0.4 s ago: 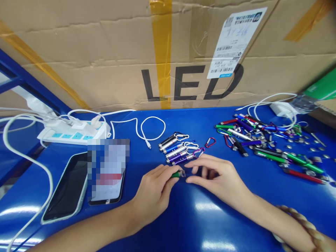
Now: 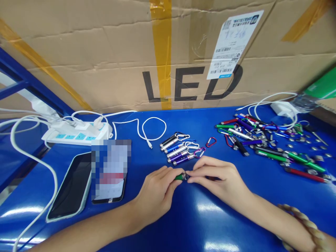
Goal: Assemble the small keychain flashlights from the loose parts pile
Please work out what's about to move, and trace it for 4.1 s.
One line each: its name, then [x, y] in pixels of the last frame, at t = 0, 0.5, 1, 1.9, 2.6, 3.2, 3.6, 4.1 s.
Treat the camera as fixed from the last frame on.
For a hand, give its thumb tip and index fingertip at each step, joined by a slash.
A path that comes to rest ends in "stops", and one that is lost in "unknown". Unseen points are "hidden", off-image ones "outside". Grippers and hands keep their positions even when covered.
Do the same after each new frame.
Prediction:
green flashlight barrel: [179, 177] [180, 183] [182, 185] [180, 184] [178, 178] stops
small silver end cap: [186, 176] [188, 183] [187, 184] [187, 185] [186, 179] [234, 171] stops
small silver end cap: hidden hidden hidden hidden hidden hidden [236, 147] [216, 153]
left hand: [179, 177]/[186, 181] [181, 184]/[187, 184] [181, 183]/[185, 188] [180, 183]/[186, 186] [180, 180]/[186, 178] [179, 180]/[186, 175] [178, 179]/[186, 174] [179, 181]/[186, 177]
right hand: [191, 178]/[186, 179] [189, 182]/[190, 186] [187, 182]/[190, 187] [186, 184]/[190, 195] [182, 179]/[197, 196] [243, 134]/[250, 137] [240, 152]/[234, 144] [219, 155]/[218, 155]

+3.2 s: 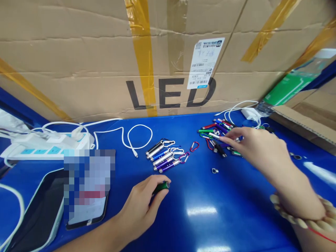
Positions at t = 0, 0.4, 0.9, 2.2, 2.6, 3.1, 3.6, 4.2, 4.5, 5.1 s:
green flashlight barrel: [162, 186] [161, 185] [162, 188] [158, 187] [158, 187] [159, 189] [159, 187] [161, 189] [164, 188] [169, 189]
small silver end cap: hidden [216, 149] [199, 157] [181, 180] [181, 181] [193, 178] [203, 174] [195, 179] [189, 182] [177, 188]
left hand: [164, 188]/[171, 182] [163, 187]/[171, 182] [164, 190]/[171, 184] [161, 190]/[167, 184] [164, 189]/[165, 182] [163, 190]/[168, 185] [163, 189]/[167, 183] [165, 190]/[171, 184] [167, 191]/[172, 184] [169, 191]/[177, 185]
right hand: [219, 138]/[226, 140] [219, 154]/[214, 147] [201, 159]/[201, 159] [183, 184]/[179, 178] [184, 181]/[179, 181] [197, 164]/[187, 160] [205, 174]/[206, 181] [187, 175]/[179, 174] [185, 179]/[174, 181] [181, 185]/[174, 181]

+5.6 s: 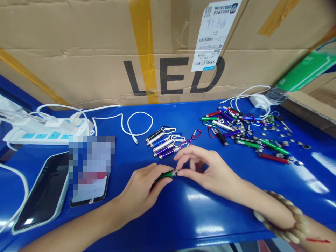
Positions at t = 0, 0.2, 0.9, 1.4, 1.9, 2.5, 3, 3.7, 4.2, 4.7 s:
small silver end cap: [175, 172] [175, 173] [175, 177] [174, 178] [172, 171] [174, 173] [174, 176] [184, 152] hidden hidden
left hand: [169, 176]/[174, 173] [169, 177]/[174, 174] [167, 177]/[175, 176] [170, 177]/[171, 182] [166, 173]/[175, 169] [167, 175]/[171, 179] [169, 176]/[170, 184] [168, 173]/[174, 163] [169, 173]/[175, 166] [169, 176]/[175, 169]
right hand: [177, 172]/[176, 161] [177, 173]/[175, 162] [172, 181]/[176, 178] [172, 183]/[178, 183] [172, 171]/[177, 168] [179, 172]/[176, 177] [174, 176]/[176, 179] [186, 150]/[189, 154] [236, 123]/[236, 121] [229, 125]/[236, 119]

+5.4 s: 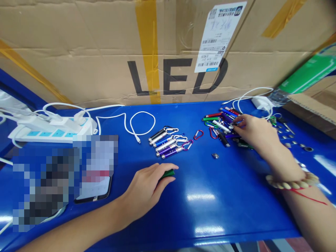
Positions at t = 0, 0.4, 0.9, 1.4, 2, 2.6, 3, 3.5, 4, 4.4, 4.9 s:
small silver end cap: hidden hidden hidden hidden [178, 163] [175, 172] [176, 174] [176, 172] [175, 170] [174, 168] [176, 173]
left hand: [172, 176]/[177, 169] [172, 175]/[178, 169] [173, 176]/[177, 169] [173, 175]/[177, 170] [173, 175]/[177, 168] [169, 173]/[174, 172] [170, 173]/[174, 176] [172, 175]/[180, 169] [172, 172]/[178, 170] [166, 169]/[175, 167] [170, 174]/[172, 178]
right hand: [235, 127]/[234, 124] [233, 127]/[235, 126] [233, 126]/[236, 125] [232, 121]/[236, 119] [179, 160]/[179, 162] [174, 172]/[176, 173] [172, 181]/[177, 176] [171, 180]/[179, 178] [169, 176]/[182, 177] [178, 170]/[175, 167] [179, 173]/[177, 178]

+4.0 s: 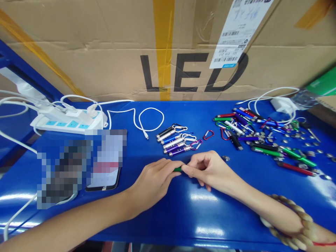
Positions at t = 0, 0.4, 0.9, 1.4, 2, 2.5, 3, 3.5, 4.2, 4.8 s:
green flashlight barrel: [177, 169] [176, 167] [177, 172] [177, 174] [177, 168] [179, 171] [179, 173] [179, 173] [177, 168] [171, 163]
left hand: [180, 170]/[186, 168] [174, 167]/[183, 165] [177, 172]/[179, 176] [179, 173]/[181, 177] [174, 169]/[184, 168] [178, 171]/[185, 174] [180, 172]/[180, 177] [182, 175]/[189, 172] [177, 167]/[185, 167] [174, 164]/[180, 161]
right hand: [176, 174]/[190, 176] [186, 169]/[183, 166] [187, 172]/[185, 176] [180, 175]/[191, 179] [187, 172]/[186, 162] [191, 169]/[189, 171] [185, 173]/[187, 176] [182, 177]/[194, 181] [187, 171]/[185, 168] [183, 174]/[178, 166]

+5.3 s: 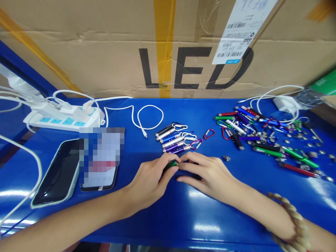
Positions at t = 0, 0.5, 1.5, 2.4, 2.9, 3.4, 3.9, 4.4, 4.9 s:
green flashlight barrel: [171, 165] [172, 167] [176, 169] [177, 174] [181, 179] [181, 178] [176, 170] stops
small silver end cap: [178, 164] [185, 163] [185, 169] [186, 174] [187, 178] [187, 177] [183, 170] [182, 167] [184, 170]
left hand: [175, 167]/[180, 163] [176, 170]/[179, 164] [180, 172]/[184, 168] [181, 176]/[183, 177] [184, 179]/[181, 184] [181, 177]/[187, 175] [177, 171]/[185, 169] [176, 170]/[184, 165] [178, 172]/[185, 170]
right hand: [179, 177]/[174, 170] [185, 167]/[184, 163] [185, 171]/[186, 169] [183, 175]/[188, 176] [182, 178]/[186, 180] [180, 180]/[188, 180] [182, 174]/[187, 172] [192, 169]/[183, 168] [193, 169]/[186, 170]

